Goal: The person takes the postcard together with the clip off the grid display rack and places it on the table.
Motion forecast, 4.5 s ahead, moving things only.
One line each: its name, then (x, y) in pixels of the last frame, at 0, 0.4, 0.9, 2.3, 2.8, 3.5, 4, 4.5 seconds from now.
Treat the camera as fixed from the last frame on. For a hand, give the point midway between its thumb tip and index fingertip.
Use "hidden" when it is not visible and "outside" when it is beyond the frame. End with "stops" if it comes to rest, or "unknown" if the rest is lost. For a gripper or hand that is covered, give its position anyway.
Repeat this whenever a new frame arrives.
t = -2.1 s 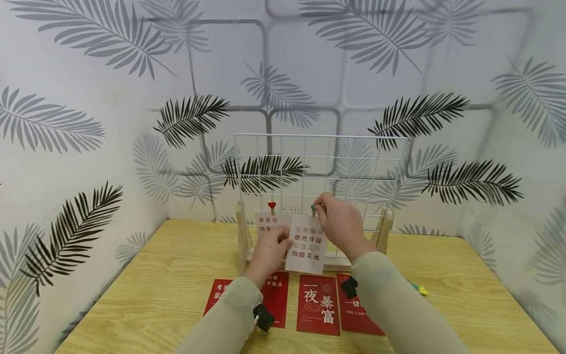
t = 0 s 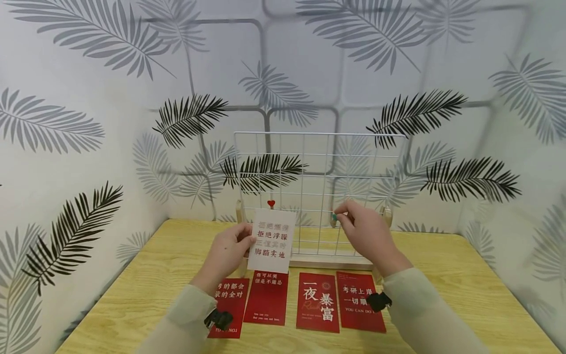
white postcard with red and grey text: (272, 241) (258, 238) (238, 240) (213, 247) (217, 253) stops
teal wooden clip: (334, 219) (345, 227) (360, 239) (388, 296) (387, 300) stops
left hand: (260, 231) (248, 229) (230, 231) (209, 240) (213, 244) (214, 238) (223, 229) (249, 227)
right hand: (333, 212) (343, 220) (357, 231) (380, 281) (381, 285) (374, 277) (359, 263) (331, 244)

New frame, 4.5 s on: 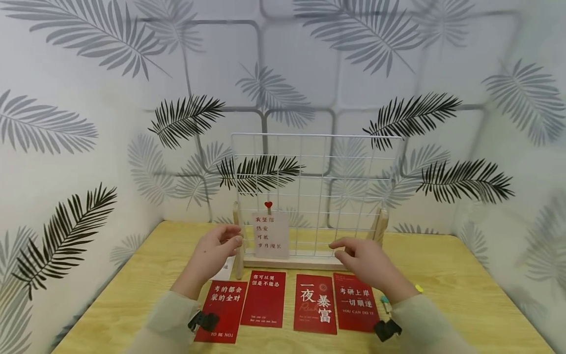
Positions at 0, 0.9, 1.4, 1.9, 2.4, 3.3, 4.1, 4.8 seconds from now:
white postcard with red text: (271, 234) (271, 234) (270, 235) (272, 235) (273, 240) (271, 241) (269, 242) (253, 246)
left hand: (246, 229) (261, 230) (262, 228) (264, 229) (263, 229) (259, 230) (258, 230) (243, 231)
right hand: (329, 245) (285, 224) (275, 214) (272, 202) (271, 201) (271, 204) (272, 206) (279, 204)

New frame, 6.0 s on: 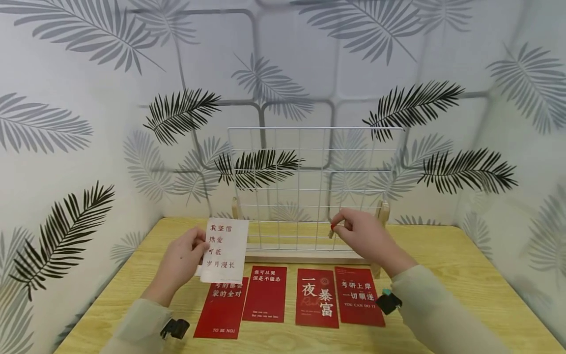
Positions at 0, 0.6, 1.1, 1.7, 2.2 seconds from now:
white postcard with red text: (225, 251) (200, 265) (186, 279) (165, 294) (171, 304)
red heart wooden clip: (333, 229) (382, 247) (404, 274) (413, 299) (412, 299)
left hand: (216, 237) (195, 251) (182, 262) (165, 275) (172, 284)
right hand: (330, 224) (374, 241) (397, 265) (404, 284) (402, 284)

